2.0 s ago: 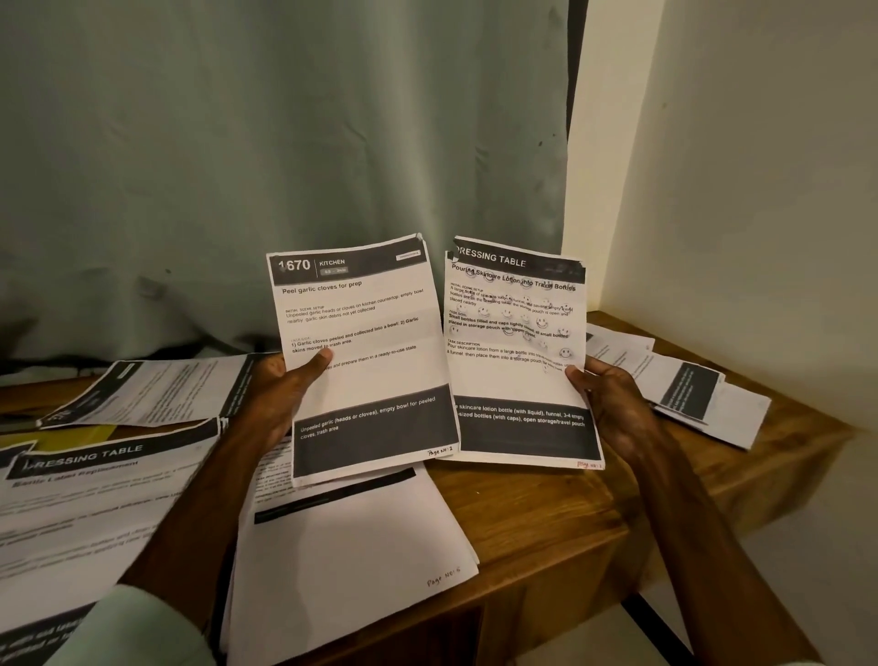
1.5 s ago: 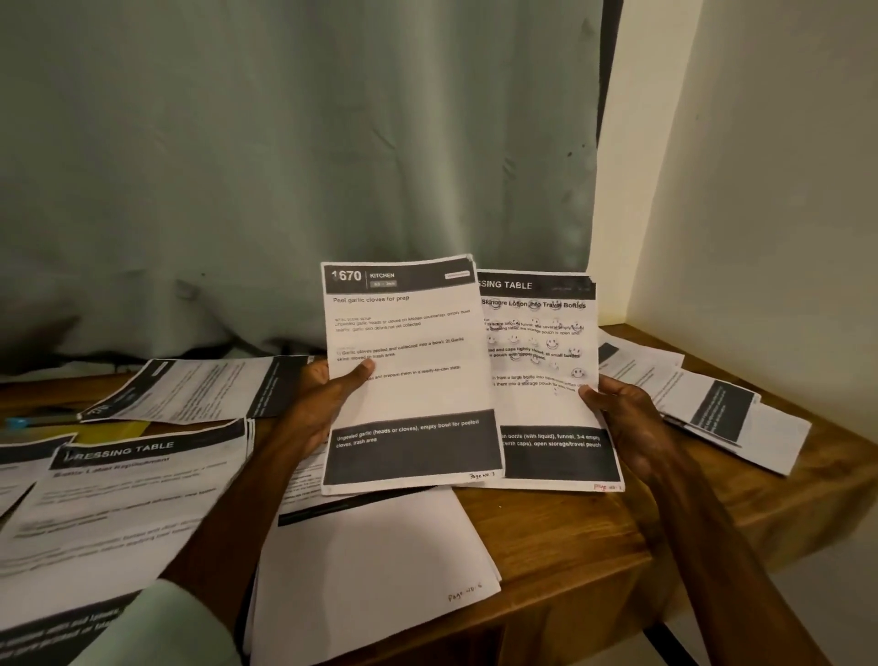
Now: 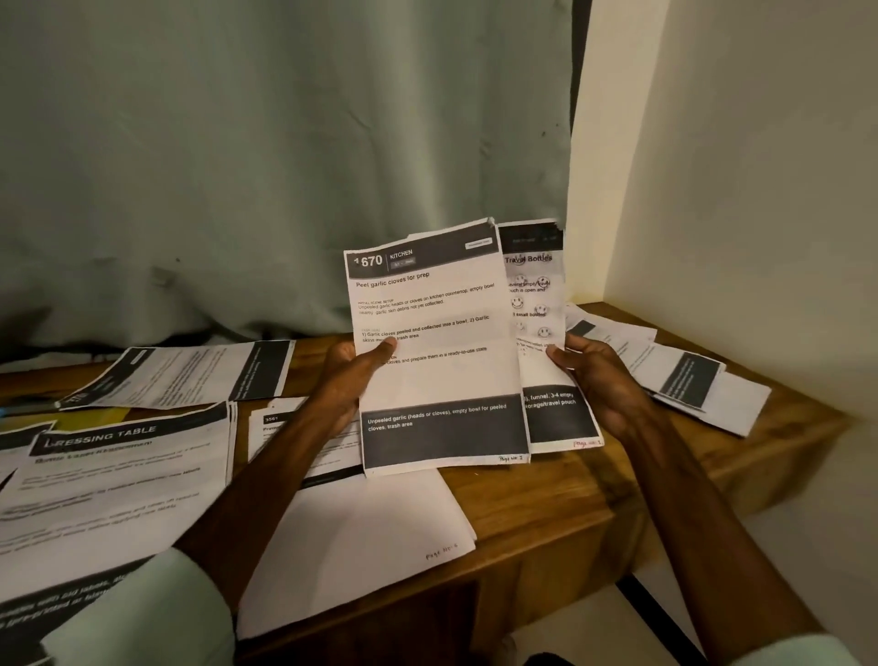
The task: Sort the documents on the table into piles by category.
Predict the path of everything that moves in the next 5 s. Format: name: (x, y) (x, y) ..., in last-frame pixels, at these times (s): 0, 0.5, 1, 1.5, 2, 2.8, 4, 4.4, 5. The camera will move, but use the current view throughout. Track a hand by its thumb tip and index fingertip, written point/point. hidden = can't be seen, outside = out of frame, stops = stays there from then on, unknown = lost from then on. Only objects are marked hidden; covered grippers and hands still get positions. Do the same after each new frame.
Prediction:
1670 kitchen garlic sheet: (434, 349) (437, 341) (419, 325) hidden hidden hidden hidden hidden hidden
dressing table sheet with smiley doodles: (542, 336) (576, 333) (555, 328) (542, 434) (528, 451) stops
multi-room cloth wiping sheet: (658, 369) (658, 369) (658, 369) (658, 369) (639, 351) (594, 299) (490, 365) (330, 374) outside
2652 bedroom sheet bundle: (737, 404) (737, 404) (737, 404) (737, 404) (739, 402) (668, 430) (519, 497) (389, 499) (326, 476)
left hand: (394, 345)/(397, 342) (391, 319)/(387, 318) (407, 303)/(404, 305) (450, 364)/(461, 390) (516, 430)/(505, 409) (526, 386)/(513, 405) (423, 344)/(414, 341) (243, 348)/(247, 347) outside
right hand: (547, 353)/(536, 337) (595, 342)/(587, 326) (588, 336)/(583, 324) (555, 406)/(572, 391) (620, 404)/(633, 369) (574, 380)/(575, 349) (535, 364)/(538, 362) (417, 374)/(415, 375) (354, 401)/(359, 405)

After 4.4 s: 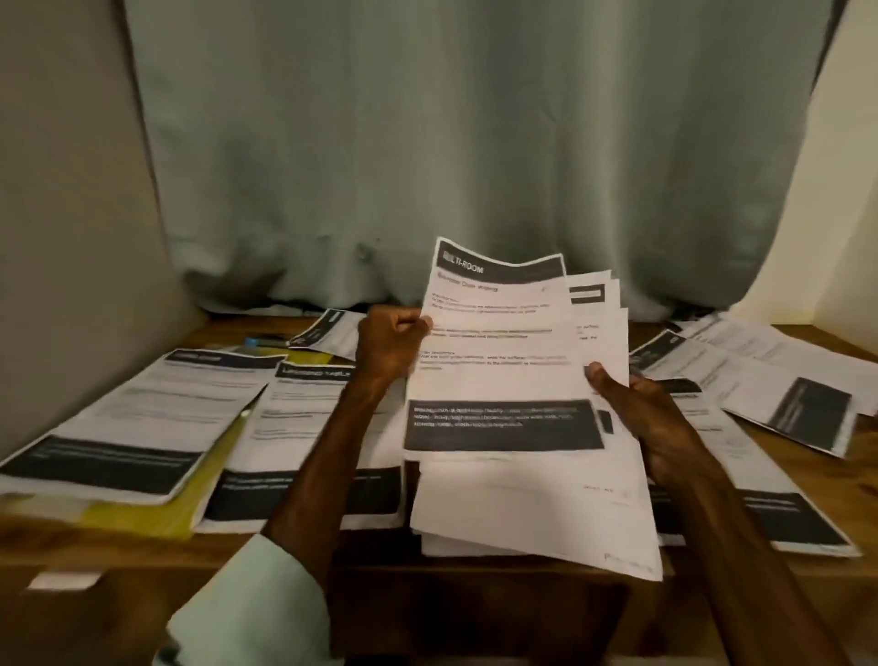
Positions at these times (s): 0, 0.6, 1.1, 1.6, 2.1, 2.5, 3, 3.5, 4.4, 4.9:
multi-room cloth wiping sheet: (498, 353) (231, 395) (299, 407) (453, 370) stops
2652 bedroom sheet bundle: (542, 481) (467, 457) (479, 451) (541, 434) (649, 391) (626, 376) (624, 386) (618, 386) stops
left hand: (430, 319)/(431, 318) (175, 353)/(179, 350) (252, 366)/(251, 388) (458, 367)/(443, 373) (558, 337)/(554, 335) (540, 351)/(541, 346) (531, 362)/(533, 350) (536, 360)/(536, 347) (538, 357)/(541, 346) (542, 355)/(544, 342)
right hand: (587, 367)/(581, 368) (521, 381)/(524, 386) (537, 389)/(541, 399) (586, 375)/(598, 378) (691, 345)/(678, 345) (674, 325)/(651, 330) (653, 335)/(639, 340) (655, 335)/(643, 336) (687, 319)/(668, 312) (683, 317)/(650, 319)

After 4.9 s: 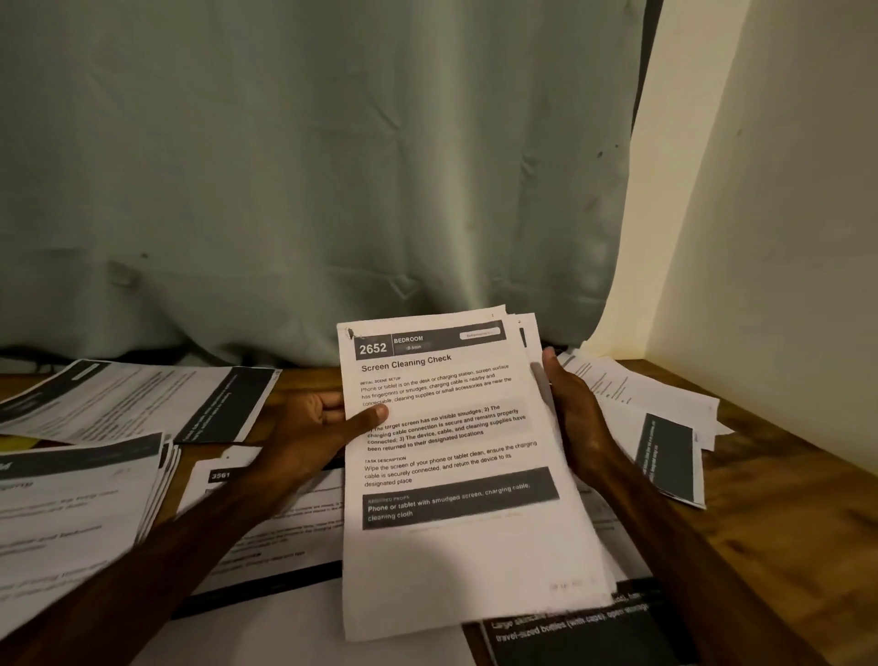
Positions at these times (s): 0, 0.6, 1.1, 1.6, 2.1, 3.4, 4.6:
2652 bedroom sheet bundle: (460, 467) (453, 408) (514, 357) (429, 386) (368, 355) (322, 351) (302, 606)
left hand: (379, 416)/(383, 396) (379, 389)/(390, 398) (334, 362)/(363, 386) (352, 393)/(358, 380) (303, 381)/(308, 368) (266, 381)/(271, 373) (279, 446)/(284, 433)
right hand: (543, 357)/(509, 361) (500, 388)/(496, 376) (552, 378)/(554, 368) (507, 372)/(495, 371) (478, 388)/(460, 393) (436, 375)/(417, 378) (433, 382)/(439, 397)

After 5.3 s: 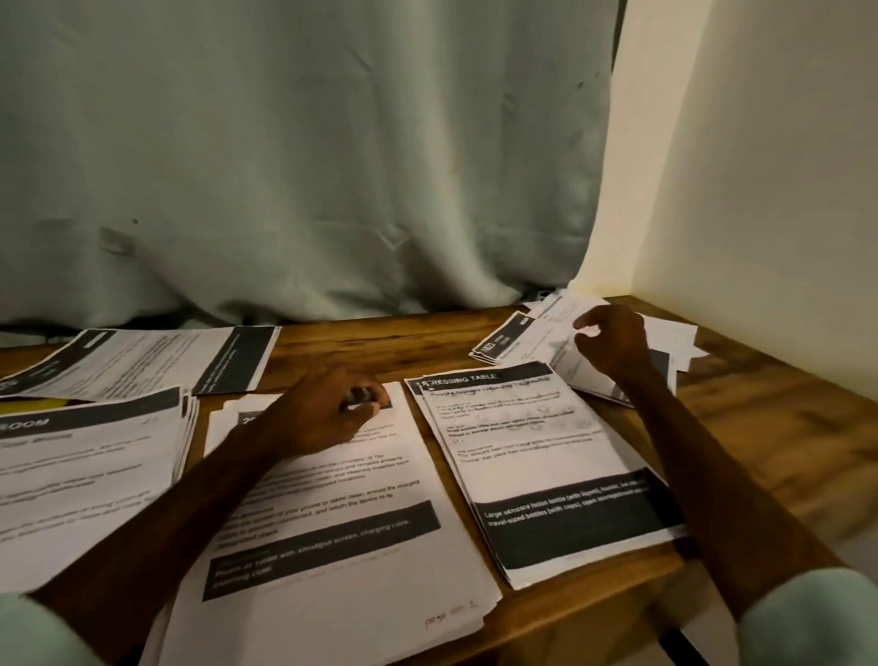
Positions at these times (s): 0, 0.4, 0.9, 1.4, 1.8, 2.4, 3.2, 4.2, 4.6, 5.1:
1623 kitchen cloths sheet: (562, 354) (562, 354) (562, 354) (585, 348) (581, 343) (635, 232) (536, 301) (538, 303) (544, 297) (557, 298)
34 kitchen spray bottle sheet: hidden hidden hidden hidden hidden hidden hidden (457, 240) (454, 252) (449, 295)
left hand: (380, 404)/(392, 400) (376, 401)/(387, 397) (547, 374)/(545, 372) (583, 388)/(579, 378) (582, 389)/(579, 378) (540, 326)/(544, 335) (481, 301)/(471, 292) (475, 286)/(474, 283) (474, 279)/(471, 276) (463, 269)/(465, 271)

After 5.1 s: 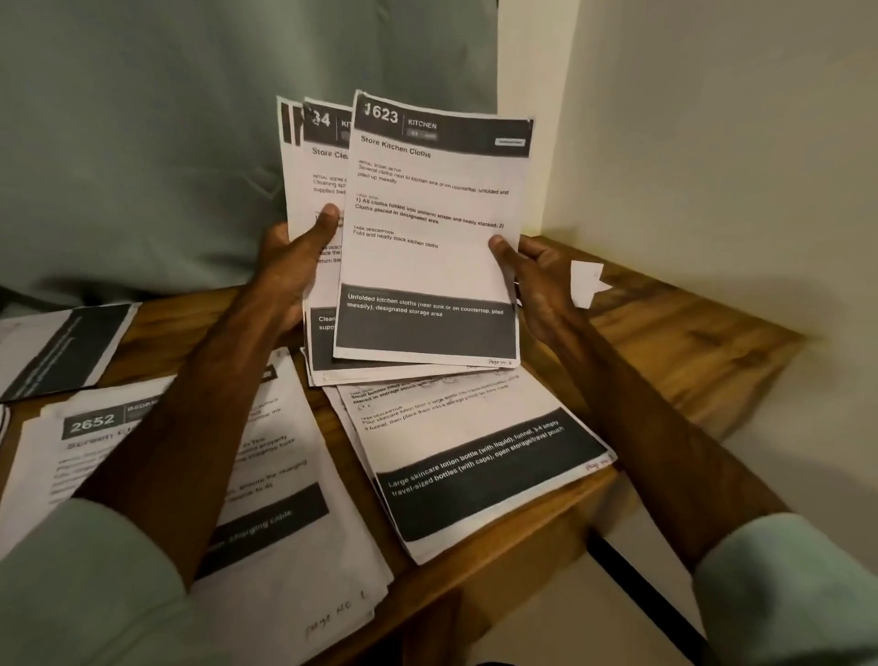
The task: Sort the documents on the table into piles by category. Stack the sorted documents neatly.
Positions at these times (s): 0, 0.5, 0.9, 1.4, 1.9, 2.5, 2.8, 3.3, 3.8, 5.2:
1623 kitchen cloths sheet: (432, 233) (434, 237) (454, 224) (449, 232) (499, 268) (488, 417) stops
34 kitchen spray bottle sheet: (324, 244) (327, 250) (332, 237) (320, 216) (236, 153) (385, 214) (412, 230) (484, 270) (483, 392) hidden
2104 kitchen sink sheet: hidden hidden hidden hidden hidden hidden hidden (273, 146) (325, 144) (460, 400)
left hand: (338, 212)/(342, 215) (336, 217)/(344, 222) (311, 208)/(318, 212) (278, 197)/(283, 198) (178, 162)/(173, 165) (318, 184)/(325, 187) (351, 199)/(353, 200) (266, 168)/(273, 175) (286, 164)/(296, 169) (257, 146)/(265, 153)
right hand: (496, 241)/(492, 242) (494, 241)/(491, 240) (510, 229)/(509, 232) (507, 236)/(504, 236) (526, 262)/(549, 295) (540, 225)/(515, 261) (494, 241)/(503, 248) (540, 271)/(555, 284) (513, 279)/(524, 289) (520, 314)/(536, 324)

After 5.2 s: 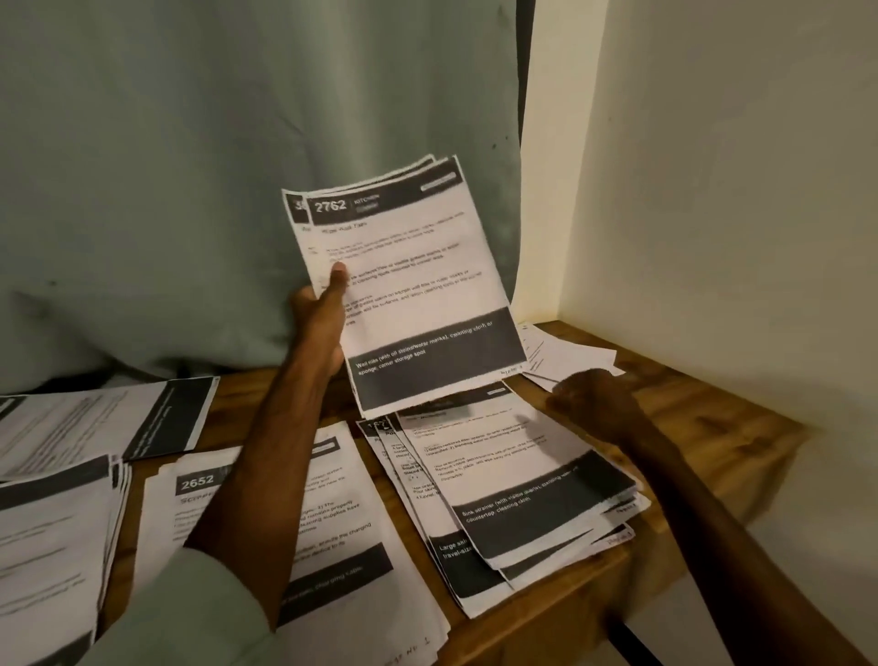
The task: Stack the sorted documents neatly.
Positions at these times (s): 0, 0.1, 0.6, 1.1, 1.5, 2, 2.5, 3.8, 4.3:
2762 kitchen wall tiles sheet: (412, 284) (430, 306) (472, 336) (505, 378) (512, 455) (519, 477) stops
3800 kitchen baby bottle sheet: (298, 227) (331, 235) (376, 274) (373, 276) (352, 263) (393, 274) (421, 290) (411, 296) (345, 457)
left hand: (344, 268)/(349, 272) (366, 276)/(372, 280) (402, 291)/(402, 293) (347, 268)/(349, 272) (319, 264)/(316, 262) (351, 268)/(352, 270) (377, 272)/(380, 273) (354, 272)/(354, 285) (248, 427)/(244, 426)
right hand: (545, 400)/(559, 408) (544, 354)/(543, 375) (534, 356)/(531, 357) (553, 384)/(562, 388) (558, 437)/(577, 423) (551, 425)/(571, 415) (512, 342)/(505, 353) (471, 398)/(465, 392) (408, 430)/(407, 434)

